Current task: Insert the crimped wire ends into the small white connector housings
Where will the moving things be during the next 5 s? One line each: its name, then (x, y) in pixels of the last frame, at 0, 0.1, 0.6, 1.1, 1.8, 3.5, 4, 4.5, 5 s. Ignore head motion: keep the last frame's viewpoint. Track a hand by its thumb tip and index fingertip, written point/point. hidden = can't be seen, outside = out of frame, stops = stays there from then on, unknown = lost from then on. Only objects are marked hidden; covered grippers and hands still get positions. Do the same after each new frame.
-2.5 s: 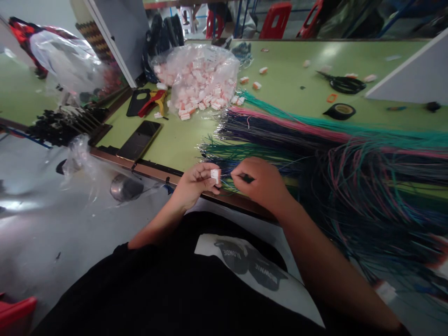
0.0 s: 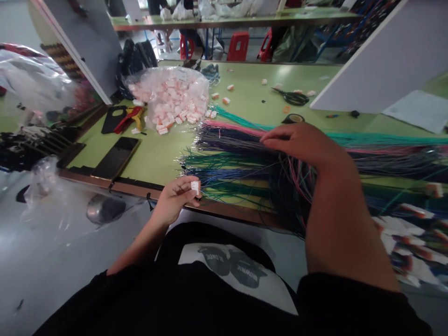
white and orange connector housing: (196, 189) (196, 188) (200, 182) (201, 178) (203, 177) (199, 157) (201, 151) (202, 150) (204, 153)
gray crimped wire: (261, 141) (239, 156) (216, 172) (211, 174) (212, 177) hidden hidden hidden hidden
pink crimped wire: hidden hidden hidden hidden hidden (285, 131) (285, 130) (324, 115) (216, 147)
left hand: (202, 191)/(199, 184) (201, 190)/(198, 181) (204, 186)/(203, 175) (205, 182)/(204, 171) (206, 180)/(206, 170) (204, 163)/(203, 154) (206, 154)/(205, 148) (204, 154)/(205, 146) (207, 157)/(207, 148)
right hand: (262, 142)/(260, 146) (243, 160)/(239, 160) (218, 171)/(217, 173) (217, 174)/(215, 180) (217, 177)/(219, 182) (282, 126)/(284, 134) (288, 124)/(287, 129) (325, 89)/(297, 103) (215, 153)/(214, 147)

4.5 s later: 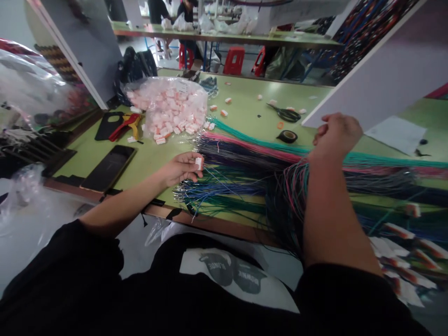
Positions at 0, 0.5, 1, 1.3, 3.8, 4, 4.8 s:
pink crimped wire: (315, 136) (214, 163) (214, 165) (213, 167) (219, 164) (219, 164) hidden
teal crimped wire: hidden hidden hidden hidden hidden (339, 100) (215, 162)
right hand: (317, 113)/(291, 123) (213, 170)/(212, 163) (218, 166)/(217, 170) (218, 166)/(216, 171) unknown

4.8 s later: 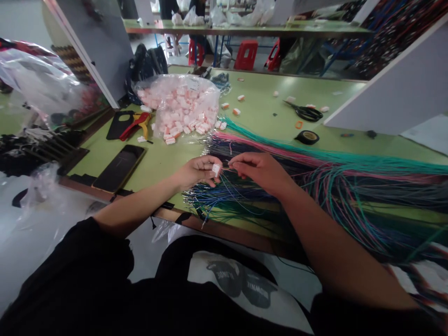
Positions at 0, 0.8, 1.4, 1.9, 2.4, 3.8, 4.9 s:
white and orange connector housing: (216, 169) (217, 170) (218, 171) (218, 166) (288, 118) (301, 141) (297, 134)
black tape roll: (308, 137) (308, 137) (308, 137) (308, 137) (308, 137) (309, 139) (288, 164)
left hand: (219, 176)/(220, 166) (220, 178)/(221, 167) (222, 176)/(219, 168) (221, 171)/(222, 164) (271, 140)/(276, 136) (283, 167)/(280, 164) (277, 166)/(283, 163)
right hand: (230, 164)/(227, 166) (234, 171)/(231, 176) (228, 170)/(225, 174) (220, 174)/(219, 165) (272, 153)/(263, 171) (326, 135)/(316, 134) (296, 165)/(288, 168)

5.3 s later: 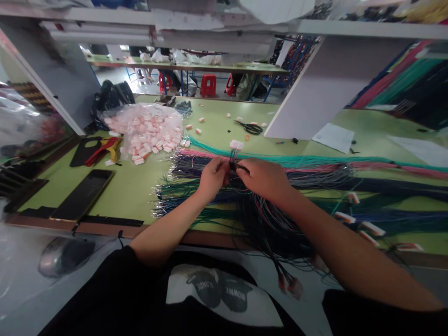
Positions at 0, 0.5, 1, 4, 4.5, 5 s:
white and orange connector housing: (237, 145) (236, 149) (261, 146) hidden hidden (288, 284)
black tape roll: (239, 169) (226, 150) (253, 174) hidden (247, 144) (247, 144)
left hand: (227, 163)/(227, 169) (236, 163)/(228, 169) (238, 167)/(238, 167) unknown
right hand: (239, 168)/(237, 170) (235, 160)/(225, 166) (245, 151)/(244, 154) (235, 141)/(235, 134) (225, 186)/(218, 182) (194, 222)/(192, 228)

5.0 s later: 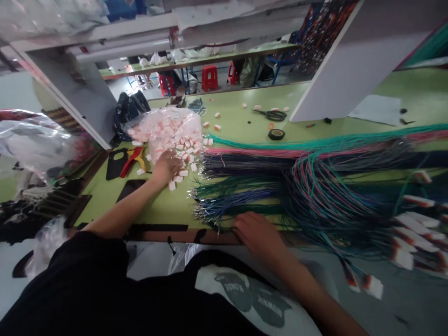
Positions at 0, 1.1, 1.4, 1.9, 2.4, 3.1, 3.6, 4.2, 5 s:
white and orange connector housing: hidden (212, 220) (218, 224) (220, 226) (222, 230) (224, 232) (223, 238) (211, 244) (209, 221)
green crimped wire: (234, 227) (232, 227) (231, 231) (234, 230) (235, 233) (234, 236) (230, 241) (226, 232) hidden
blue crimped wire: hidden hidden hidden hidden hidden hidden hidden (242, 197) (222, 218)
left hand: (180, 162)/(182, 166) (219, 226)/(212, 214) (221, 226)/(213, 221) (228, 238)/(224, 217) (229, 242)/(225, 220) (233, 245)/(231, 224) (227, 249)/(227, 226) (217, 258)/(218, 239) (213, 229)/(213, 211)
right hand: (236, 225)/(234, 231) (240, 231)/(231, 230) (238, 230)/(229, 233) (242, 231)/(238, 237) (243, 233)/(240, 242) (240, 237)/(236, 246) (234, 240)/(233, 249) (245, 199)/(238, 197) (227, 225)/(221, 219)

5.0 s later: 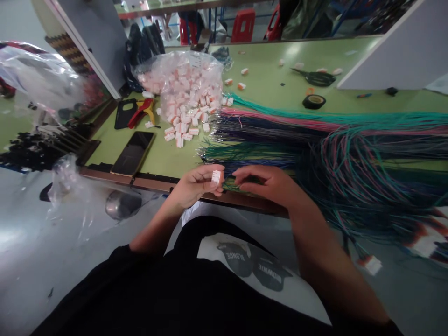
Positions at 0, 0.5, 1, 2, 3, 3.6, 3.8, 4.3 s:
white and orange connector housing: (218, 177) (217, 175) (216, 174) (217, 175) (208, 176) (208, 170) stops
dark green crimped wire: hidden hidden hidden hidden (245, 149) (214, 170) (221, 168) (218, 173)
left hand: (221, 184)/(223, 169) (220, 182)/(223, 167) (219, 181)/(223, 167) (223, 179)/(222, 170) (213, 180)/(213, 168) (214, 175)/(214, 164) stops
right hand: (236, 185)/(230, 179) (232, 177)/(230, 184) (233, 177)/(229, 186) (227, 177)/(222, 184) (248, 150)/(243, 153) (214, 169)/(208, 174) (227, 166)/(222, 172) (226, 171)/(227, 181)

